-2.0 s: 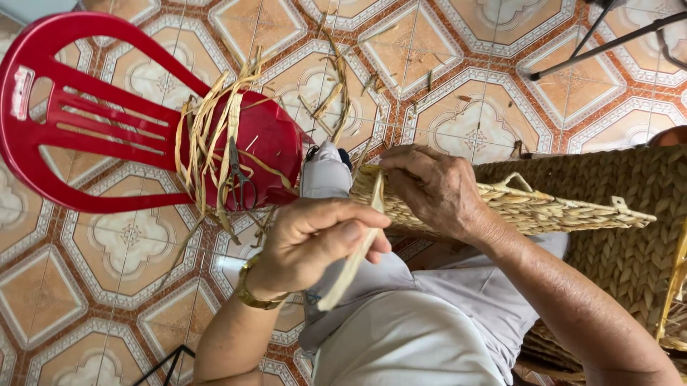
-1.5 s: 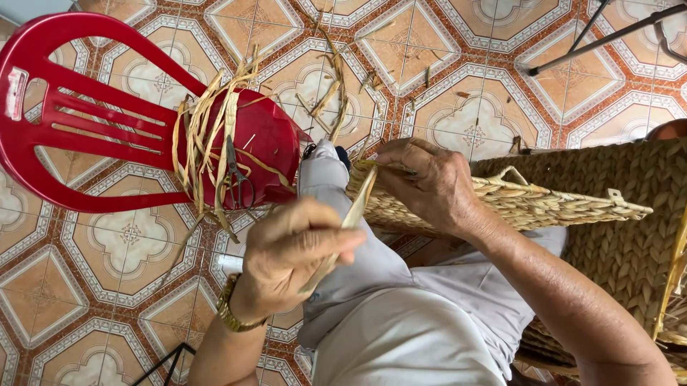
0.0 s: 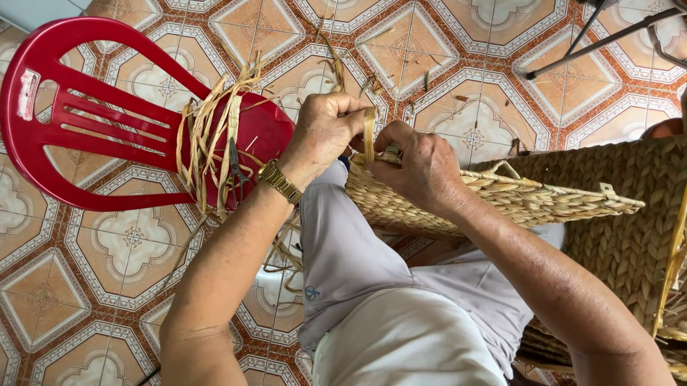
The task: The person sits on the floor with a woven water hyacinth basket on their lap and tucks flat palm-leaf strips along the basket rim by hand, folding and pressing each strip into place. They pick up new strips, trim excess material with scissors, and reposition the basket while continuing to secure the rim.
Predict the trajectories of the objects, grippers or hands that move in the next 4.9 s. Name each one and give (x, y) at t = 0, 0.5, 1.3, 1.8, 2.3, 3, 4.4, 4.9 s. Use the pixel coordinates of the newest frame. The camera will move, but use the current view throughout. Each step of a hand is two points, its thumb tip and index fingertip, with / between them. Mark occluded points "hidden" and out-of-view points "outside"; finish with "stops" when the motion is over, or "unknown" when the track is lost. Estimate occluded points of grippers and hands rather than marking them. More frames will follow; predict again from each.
flat dried leaf strip: (369, 129) (366, 129) (343, 204) (325, 151) (342, 124) (355, 123) (355, 199) (301, 139)
left hand: (372, 112)/(375, 116) (350, 151)/(354, 134) (326, 257)/(322, 255) (308, 150)/(279, 135) (326, 97)/(332, 82) (353, 104)/(356, 104) (348, 252)/(343, 250) (267, 141)/(249, 137)
right hand: (374, 168)/(387, 144) (373, 164)/(376, 152) (370, 162)/(374, 157) (368, 164)/(374, 157) (372, 168)/(378, 155) (372, 170)/(384, 140) (369, 161)/(375, 155) (363, 168)/(369, 159)

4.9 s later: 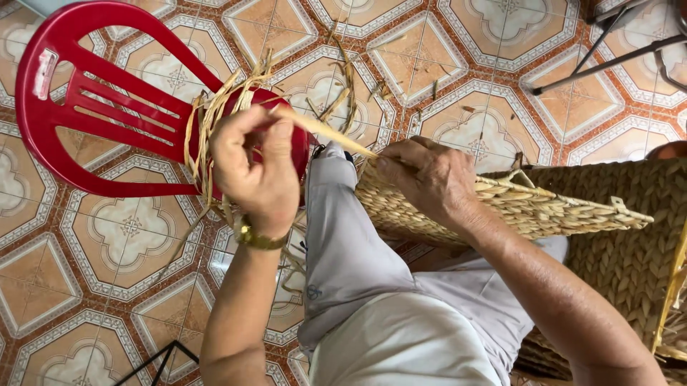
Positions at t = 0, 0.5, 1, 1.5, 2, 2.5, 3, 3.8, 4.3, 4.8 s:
metal scissors: (252, 162) (252, 162) (252, 162) (252, 162) (252, 162) (252, 162) (252, 162) (252, 162) (238, 163) (252, 154)
flat dried leaf strip: (324, 132) (345, 124) (356, 135) (366, 148) (359, 150) (373, 189) (367, 190) (377, 191) (380, 191) (383, 189)
left hand: (288, 131)/(271, 126) (341, 105)/(342, 76) (365, 116)/(355, 114) (379, 138)/(377, 136) (374, 180)/(373, 169) (379, 233)/(379, 232) (358, 240)/(351, 237) (285, 186)/(283, 179) (256, 189)/(250, 186) (246, 177)/(249, 180)
right hand: (380, 165)/(387, 157) (387, 172)/(393, 156) (389, 169)/(398, 153) (398, 181)/(395, 149) (406, 167)/(388, 156) (396, 180)/(390, 152) (397, 169)/(413, 134) (373, 193)/(364, 201) (372, 199)/(368, 208) (376, 200)/(369, 212)

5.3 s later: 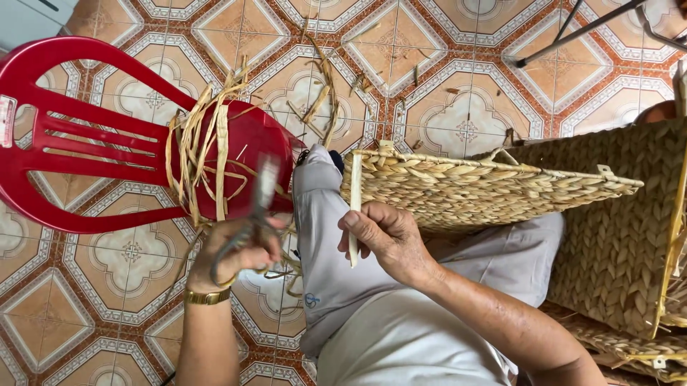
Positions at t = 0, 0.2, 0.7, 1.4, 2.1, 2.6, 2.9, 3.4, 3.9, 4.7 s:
woven water hyacinth panel: (478, 191) (478, 191) (478, 191) (478, 191) (467, 195) (460, 199) (460, 200) (464, 197) (474, 192) (478, 193)
metal scissors: (258, 217) (298, 223) (317, 203) (237, 154) (250, 176) (363, 241) (383, 230) (376, 229) (232, 181) (229, 180)
left hand: (260, 252)/(275, 226) (286, 261)/(313, 238) (311, 235)/(335, 216) (262, 172)/(256, 160) (270, 190)/(263, 176) (366, 275)/(376, 242) (373, 267)/(398, 249) (367, 265)/(392, 251) (244, 191)/(227, 185) (377, 174)/(374, 140)
right hand: (353, 219)/(344, 233) (357, 219)/(346, 236) (362, 222)/(351, 239) (364, 285)/(352, 226) (406, 162)/(407, 143) (402, 145)/(406, 139) (420, 159)/(420, 138) (405, 184)/(405, 153) (385, 177)/(400, 157) (384, 178)/(405, 159)

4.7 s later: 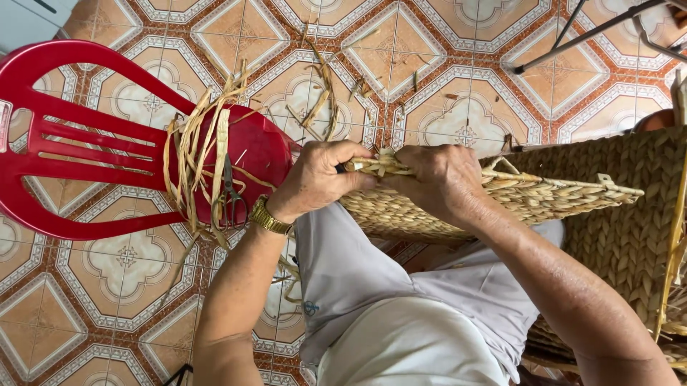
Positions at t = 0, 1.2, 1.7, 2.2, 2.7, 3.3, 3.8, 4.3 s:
woven water hyacinth panel: (478, 202) (466, 199) (427, 198) (460, 206) (466, 207) (465, 208) (461, 208) (457, 208)
metal scissors: (228, 190) (225, 186) (223, 194) (249, 234) (320, 188) (323, 182) (310, 186) (304, 182)
left hand: (376, 184)/(373, 150) (239, 207)/(225, 199) (225, 221)/(225, 222) (259, 220)/(235, 207) (294, 178)/(293, 160) (296, 175)/(298, 159) (310, 188)/(282, 163) (291, 180)/(273, 163)
right hand: (383, 187)/(404, 168) (377, 204)/(378, 156) (379, 145)/(377, 147) (377, 146)/(374, 148) (379, 149)/(375, 151) (379, 148)/(376, 155) (383, 126)/(374, 147) (380, 125)/(376, 147)

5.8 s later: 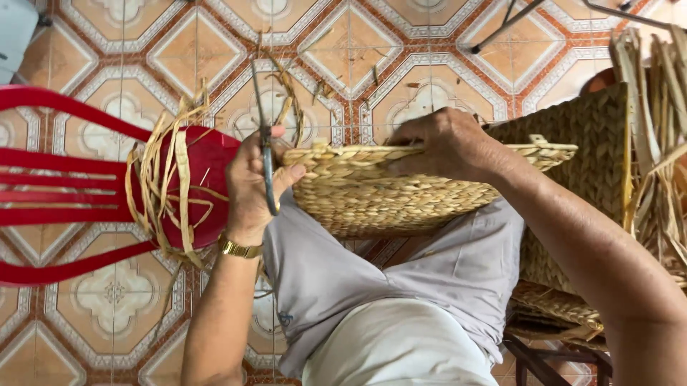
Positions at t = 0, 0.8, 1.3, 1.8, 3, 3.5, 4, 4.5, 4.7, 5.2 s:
woven water hyacinth panel: (413, 189) (378, 188) (380, 119) (379, 90) (459, 92) (409, 111) (430, 105) (409, 112) (432, 117) (425, 126)
metal scissors: (265, 142) (247, 142) (188, 21) outside (304, 111) (428, 240) (261, 193) (235, 170) (252, 162) (285, 180)
left hand: (302, 171)/(280, 133) (284, 158)/(266, 130) (241, 43)/(213, 23) outside (362, 124)/(337, 125) (446, 265)/(459, 254) (282, 184)/(270, 180) (265, 157)/(247, 147) (278, 157)/(263, 148) (295, 163)/(296, 166)
right hand: (393, 176)/(402, 150) (451, 169)/(467, 145) (506, 91)/(523, 47) (519, 41)/outside (550, 103)/(486, 106) (510, 137)/(490, 116) (561, 164)/(553, 157) (607, 137)/(597, 140) (602, 138)/(588, 146) (538, 110)/(530, 94)

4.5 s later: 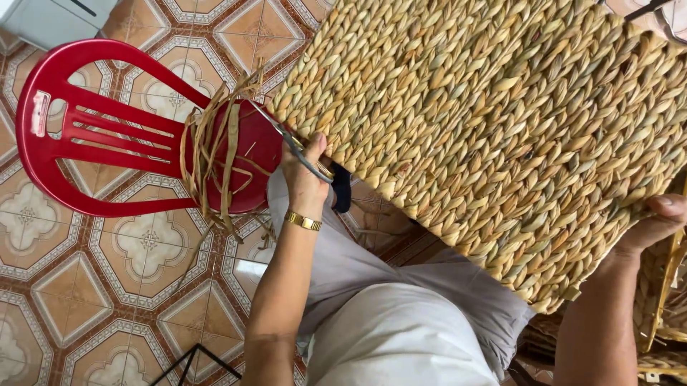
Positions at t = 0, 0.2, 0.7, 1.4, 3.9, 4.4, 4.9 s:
woven water hyacinth panel: (478, 123) (501, 135) (490, 141) (604, 15) hidden hidden outside
metal scissors: (290, 142) (306, 136) (329, 159) (341, 154) (331, 179) (323, 195) (326, 194)
left hand: (321, 136)/(306, 121) (333, 138)/(319, 125) (343, 145)/(343, 148) (357, 159)/(357, 156) (345, 190)/(339, 178) (339, 208)/(331, 194) (340, 209)/(333, 194)
right hand: outside/(677, 202) (686, 202)/(666, 206) (628, 157)/(623, 136) outside unknown

